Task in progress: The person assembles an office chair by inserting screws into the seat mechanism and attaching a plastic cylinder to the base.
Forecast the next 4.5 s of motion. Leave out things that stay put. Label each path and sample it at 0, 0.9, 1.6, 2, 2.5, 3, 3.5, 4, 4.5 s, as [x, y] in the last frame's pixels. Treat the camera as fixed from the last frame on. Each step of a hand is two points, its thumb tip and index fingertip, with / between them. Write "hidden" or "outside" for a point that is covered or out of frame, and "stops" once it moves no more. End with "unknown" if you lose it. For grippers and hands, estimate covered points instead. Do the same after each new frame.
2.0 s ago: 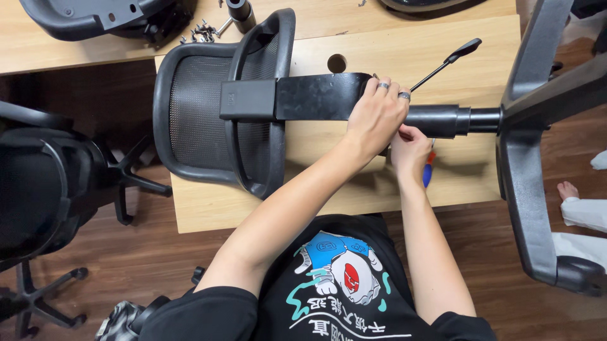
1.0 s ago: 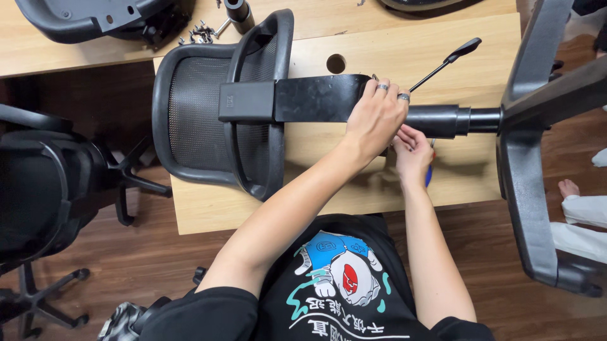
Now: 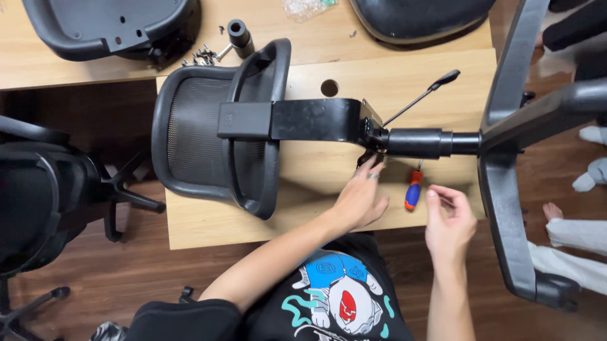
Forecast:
left hand: [385, 197]/[376, 162] [228, 207]/[247, 196] [224, 192]/[242, 186] [223, 191]/[239, 189] [221, 188]/[236, 191] [223, 189]/[238, 194] [201, 130]/[178, 127] [255, 63]/[237, 35] [243, 44]/[218, 45]
right hand: [430, 190]/[434, 185] [292, 132]/[276, 93] [289, 148]/[282, 102] [321, 160]/[344, 105] [400, 142]/[419, 110] [363, 163]/[372, 122] [397, 183]/[401, 163] [418, 190]/[421, 173] [421, 172]/[420, 156]

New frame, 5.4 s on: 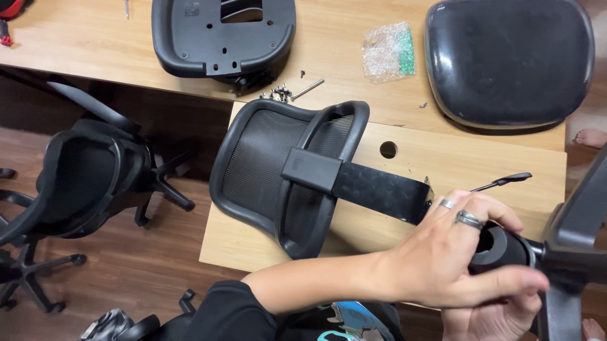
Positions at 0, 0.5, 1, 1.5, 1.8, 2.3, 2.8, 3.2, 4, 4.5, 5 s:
black plastic cylinder knob: [497, 254] [517, 284] [532, 271] [543, 231] [537, 248] [496, 252] [470, 224] [470, 223] [471, 217] [475, 214] [470, 208]
long silver metal bolt: [307, 90] [307, 90] [323, 82] [426, 133] [408, 243] [381, 209] hidden hidden hidden hidden [397, 187]
left hand: [532, 287]/[500, 230] [299, 109]/[297, 104] [305, 94]/[303, 89] [408, 136]/[411, 130] [396, 227]/[401, 216] [354, 191]/[355, 187] [358, 181]/[355, 182] [357, 183]/[357, 182] [375, 187]/[377, 182] [384, 182]/[387, 181] [400, 176]/[402, 180]
right hand: [532, 288]/[505, 248] [547, 302]/[510, 254] [574, 304]/[520, 251] [579, 265]/[534, 217] [578, 277]/[536, 239] [522, 263]/[512, 236] [457, 224]/[491, 201] [456, 230]/[493, 199] [468, 221]/[489, 208] [481, 215]/[486, 204] [489, 207]/[475, 197]

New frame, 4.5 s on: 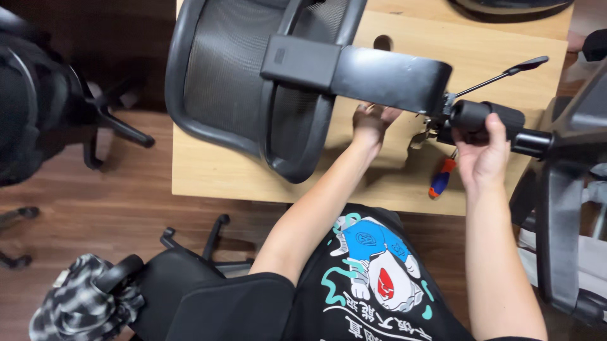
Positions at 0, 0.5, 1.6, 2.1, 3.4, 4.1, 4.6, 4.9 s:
black plastic cylinder knob: [487, 119] [485, 112] [481, 126] [480, 135] [472, 132] [469, 127] stops
left hand: [381, 99]/[383, 98] [399, 90]/[399, 97] [357, 98]/[366, 101] [366, 103]/[370, 99] [378, 107]/[380, 105] [397, 117]/[399, 112] [388, 124]/[394, 117] [400, 117]/[406, 113]
right hand: [492, 119]/[495, 109] [506, 107]/[487, 101] [484, 131]/[490, 118] [476, 144]/[498, 120] [468, 139]/[492, 120] [481, 129]/[498, 119] [483, 129]/[505, 120] [477, 129]/[503, 119]

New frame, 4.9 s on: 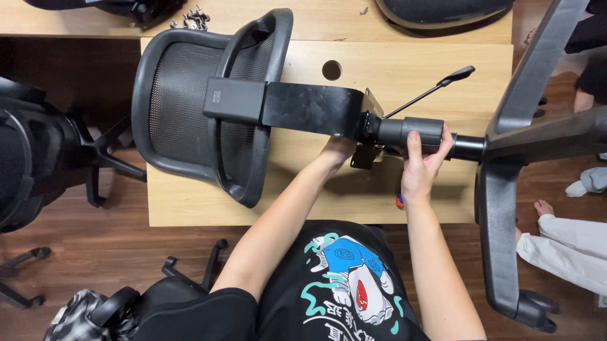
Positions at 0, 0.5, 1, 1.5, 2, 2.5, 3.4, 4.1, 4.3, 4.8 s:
left hand: [358, 129]/[364, 124] [350, 126]/[348, 119] [351, 123]/[353, 122] [351, 134]/[352, 126] [358, 134]/[357, 128] [357, 141]/[353, 131] [360, 141]/[351, 122] [358, 143]/[357, 129] [358, 148]/[358, 137] [355, 133]/[355, 123]

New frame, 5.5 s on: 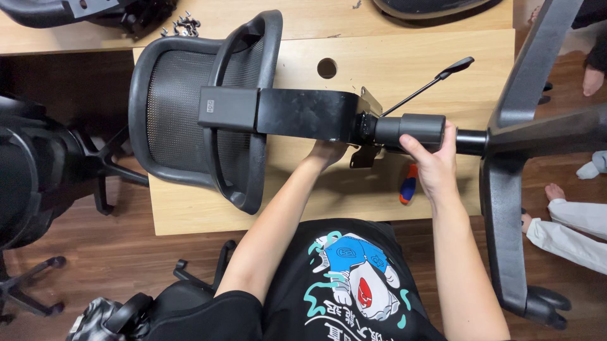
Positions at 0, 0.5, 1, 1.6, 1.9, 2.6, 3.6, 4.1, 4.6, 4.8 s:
right hand: [403, 138]/[426, 120] [402, 135]/[418, 120] [406, 130]/[419, 122] [404, 127]/[418, 121] [405, 128]/[417, 121] [408, 126]/[418, 120] [414, 124]/[415, 119] stops

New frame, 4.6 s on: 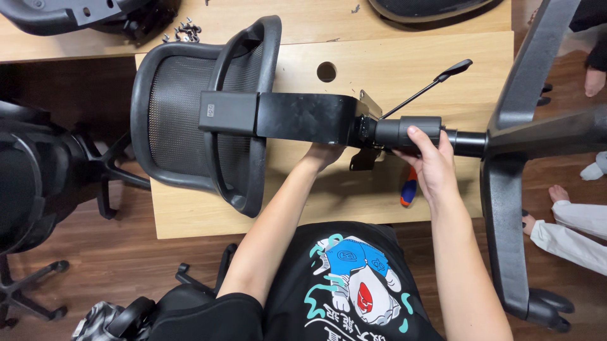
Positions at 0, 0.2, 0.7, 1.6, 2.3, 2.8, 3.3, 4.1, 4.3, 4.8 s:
left hand: [350, 133]/[351, 124] [349, 131]/[349, 121] [350, 135]/[351, 125] [352, 139]/[351, 133] [362, 137]/[362, 129] [353, 135]/[358, 127] [352, 133]/[356, 126] [370, 164]/[363, 144] [377, 140]/[369, 138] [379, 131]/[372, 143]
right hand: [414, 130]/[417, 125] [413, 129]/[416, 127] [412, 125]/[414, 126] [411, 146]/[423, 119] [409, 152]/[424, 127] [417, 142]/[419, 129] [420, 137]/[425, 126] [433, 122]/[435, 136] [424, 138]/[434, 110] [400, 149]/[438, 108]

